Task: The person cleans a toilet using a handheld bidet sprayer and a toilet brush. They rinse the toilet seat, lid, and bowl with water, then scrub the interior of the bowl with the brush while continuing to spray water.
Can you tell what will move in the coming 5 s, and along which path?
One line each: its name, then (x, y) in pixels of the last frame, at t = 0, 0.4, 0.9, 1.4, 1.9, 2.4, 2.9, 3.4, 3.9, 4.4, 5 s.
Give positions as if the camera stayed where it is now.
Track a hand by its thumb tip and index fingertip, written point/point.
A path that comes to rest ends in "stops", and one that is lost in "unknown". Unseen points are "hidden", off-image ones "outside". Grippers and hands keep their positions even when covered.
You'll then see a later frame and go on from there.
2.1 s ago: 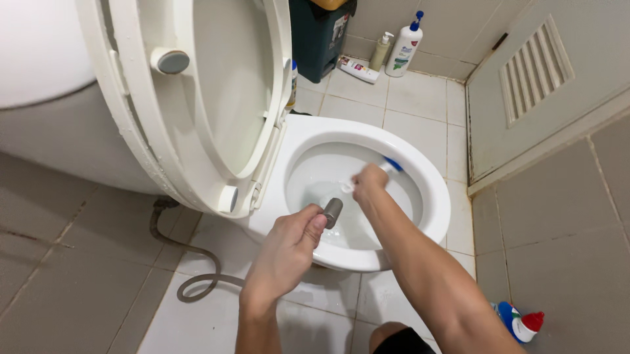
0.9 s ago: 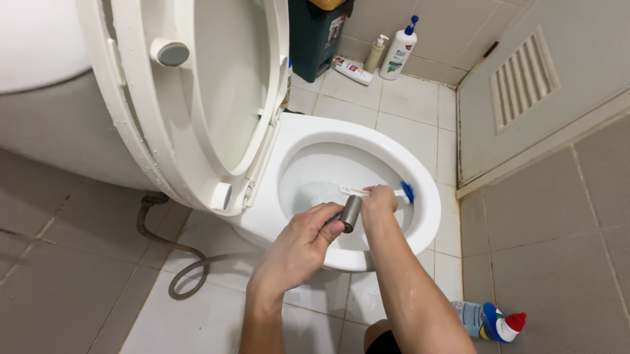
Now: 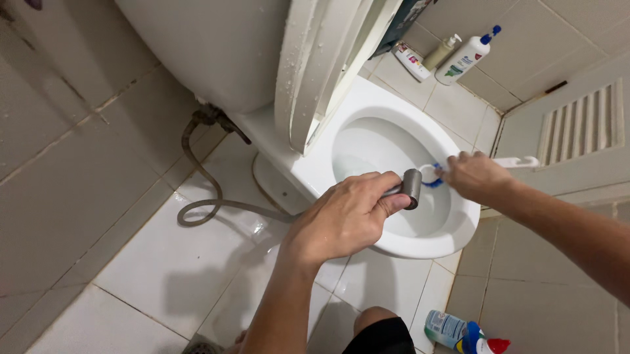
grey metal bidet sprayer with hose: (408, 189) (407, 186) (402, 182) (409, 191) (412, 198) (417, 201) (405, 189) (403, 175) (399, 173) (399, 173) (400, 207)
white toilet brush with blue bristles: (477, 168) (449, 195) (443, 184) (453, 184) (443, 172) (456, 183) (468, 184) (464, 174) (456, 186) (456, 178) (471, 185)
left hand: (404, 197)/(391, 201) (403, 195)/(390, 201) (399, 188)/(387, 197) (404, 194)/(393, 210) (410, 183)/(394, 215) (414, 186)/(403, 213) (401, 176)/(388, 210) (395, 171)/(389, 190) (394, 169)/(383, 188) (391, 172)/(379, 187) (398, 191)/(379, 215)
right hand: (456, 179)/(441, 168) (449, 206)/(445, 203) (423, 199)/(422, 197) (426, 202)/(423, 199) (425, 212)/(429, 213) (435, 216)/(436, 214) (441, 198)/(444, 197) (437, 185)/(437, 179) (432, 191)/(430, 183) (433, 184)/(430, 181) (441, 193)/(439, 191)

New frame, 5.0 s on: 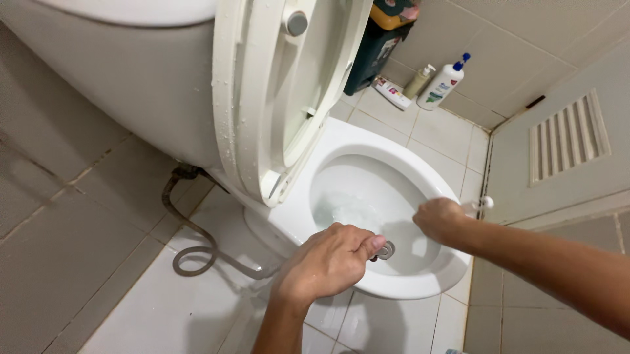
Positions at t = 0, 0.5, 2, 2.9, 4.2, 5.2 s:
grey metal bidet sprayer with hose: (384, 250) (378, 248) (326, 225) (325, 219) (347, 182) (354, 184)
white toilet brush with blue bristles: (461, 208) (447, 210) (396, 245) (341, 232) (334, 197) (368, 180)
left hand: (379, 235)/(365, 259) (378, 233)/(370, 258) (321, 210)/(313, 236) (320, 208)/(309, 233) (349, 196)/(347, 178) (359, 201)/(354, 188)
right hand: (433, 220)/(431, 217) (435, 238)/(430, 231) (381, 256)/(370, 265) (330, 219)/(321, 222) (342, 184)/(336, 182) (373, 165)/(372, 163)

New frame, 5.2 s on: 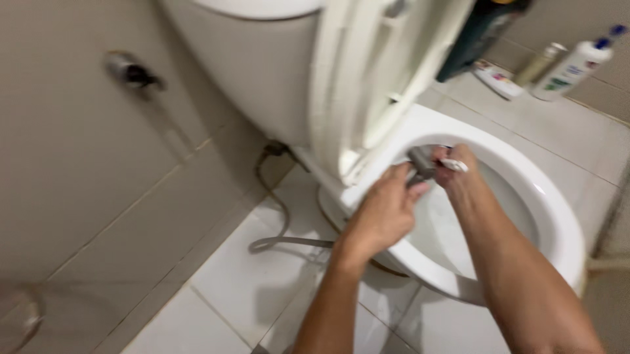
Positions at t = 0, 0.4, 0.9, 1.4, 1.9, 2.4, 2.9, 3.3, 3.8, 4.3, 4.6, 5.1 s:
grey metal bidet sprayer with hose: (420, 166) (430, 169) (453, 191) (492, 228) (482, 224) (442, 196) (431, 194) (410, 184) (393, 186) (393, 186) (394, 188) (390, 184)
white toilet brush with blue bristles: (449, 162) (470, 166) (439, 159) (456, 186) (480, 206) (454, 180) (417, 170) (408, 180) (410, 183) (416, 205) (483, 266) (555, 211)
left hand: (424, 185)/(420, 170) (427, 187)/(421, 172) (444, 209)/(446, 186) (484, 244)/(486, 223) (474, 241)/(475, 221) (444, 212)/(443, 197) (431, 208)/(427, 190) (412, 199)/(409, 184) (390, 201)/(388, 186) (390, 199)/(387, 189) (390, 199)/(384, 200) (388, 197)/(380, 202)
right hand: (456, 146)/(455, 144) (477, 156)/(479, 155) (438, 152)/(433, 151) (479, 180)/(482, 179) (493, 212)/(495, 212) (453, 171)/(451, 172) (409, 169)/(411, 170) (408, 172)/(406, 176) (398, 179)/(394, 179) (393, 201)/(381, 200) (468, 264)/(445, 261) (532, 244)/(530, 242)

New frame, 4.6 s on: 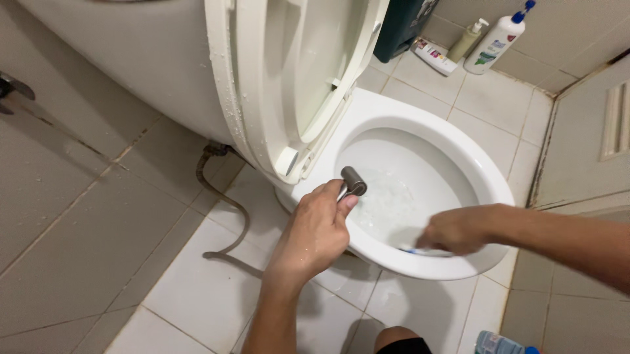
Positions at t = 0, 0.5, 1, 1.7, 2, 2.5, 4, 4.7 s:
grey metal bidet sprayer with hose: (351, 184) (348, 180) (349, 177) (362, 173) (357, 174) (354, 175) (362, 183) (336, 191)
white toilet brush with blue bristles: (438, 252) (495, 195) (498, 161) (477, 140) (468, 134) (475, 140) (493, 183) (358, 163)
left hand: (349, 196)/(342, 197) (346, 194)/(339, 200) (347, 193)/(340, 198) (361, 186)/(354, 194) (359, 187)/(352, 194) (351, 191)/(346, 196) (362, 194)/(355, 199) (334, 197)/(330, 194)
right hand: (425, 252)/(404, 251) (478, 226)/(476, 224) (472, 179)/(462, 170) (459, 167)/(460, 163) (438, 161)/(441, 159) (445, 162)/(446, 159) (479, 209)/(474, 199) (348, 146)/(345, 154)

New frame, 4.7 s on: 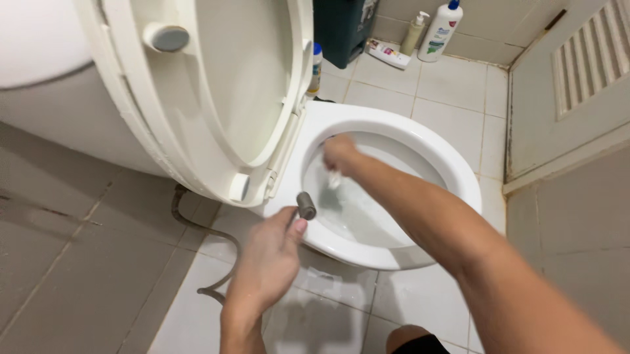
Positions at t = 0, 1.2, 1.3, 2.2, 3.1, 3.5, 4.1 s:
grey metal bidet sprayer with hose: (304, 207) (293, 192) (291, 192) (298, 203) (305, 187) (318, 182) (328, 175)
white toilet brush with blue bristles: (334, 165) (334, 179) (352, 204) (338, 173) (447, 187) (450, 135) (471, 146)
left hand: (302, 215)/(300, 210) (289, 209)/(292, 199) (286, 208)/(290, 191) (296, 217)/(294, 202) (306, 199)/(304, 204) (317, 197)/(314, 205) (328, 191)/(326, 197)
right hand: (320, 151)/(319, 159) (328, 168)/(328, 179) (321, 187)/(323, 199) (330, 165)/(331, 173) (432, 189)/(423, 174) (433, 139)/(403, 126) (447, 147)/(411, 134)

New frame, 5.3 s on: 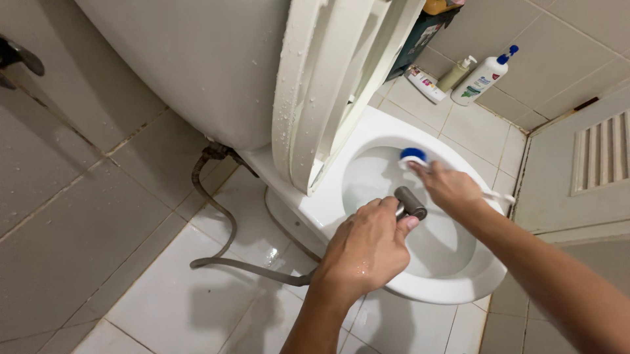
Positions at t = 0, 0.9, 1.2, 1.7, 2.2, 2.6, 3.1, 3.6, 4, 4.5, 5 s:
white toilet brush with blue bristles: (455, 179) (454, 180) (483, 200) (483, 202) (457, 185) (467, 193) (442, 179) (435, 182) (433, 184) (460, 188) (484, 192)
right hand: (442, 184)/(417, 159) (424, 163)/(433, 174) (443, 172)/(452, 181) (448, 172)/(453, 188) (434, 162)/(439, 175) (433, 166)/(440, 180) (422, 165)/(427, 171) (414, 163)/(422, 172) (412, 167)/(417, 170) (429, 165)/(435, 174) (439, 168)/(447, 177)

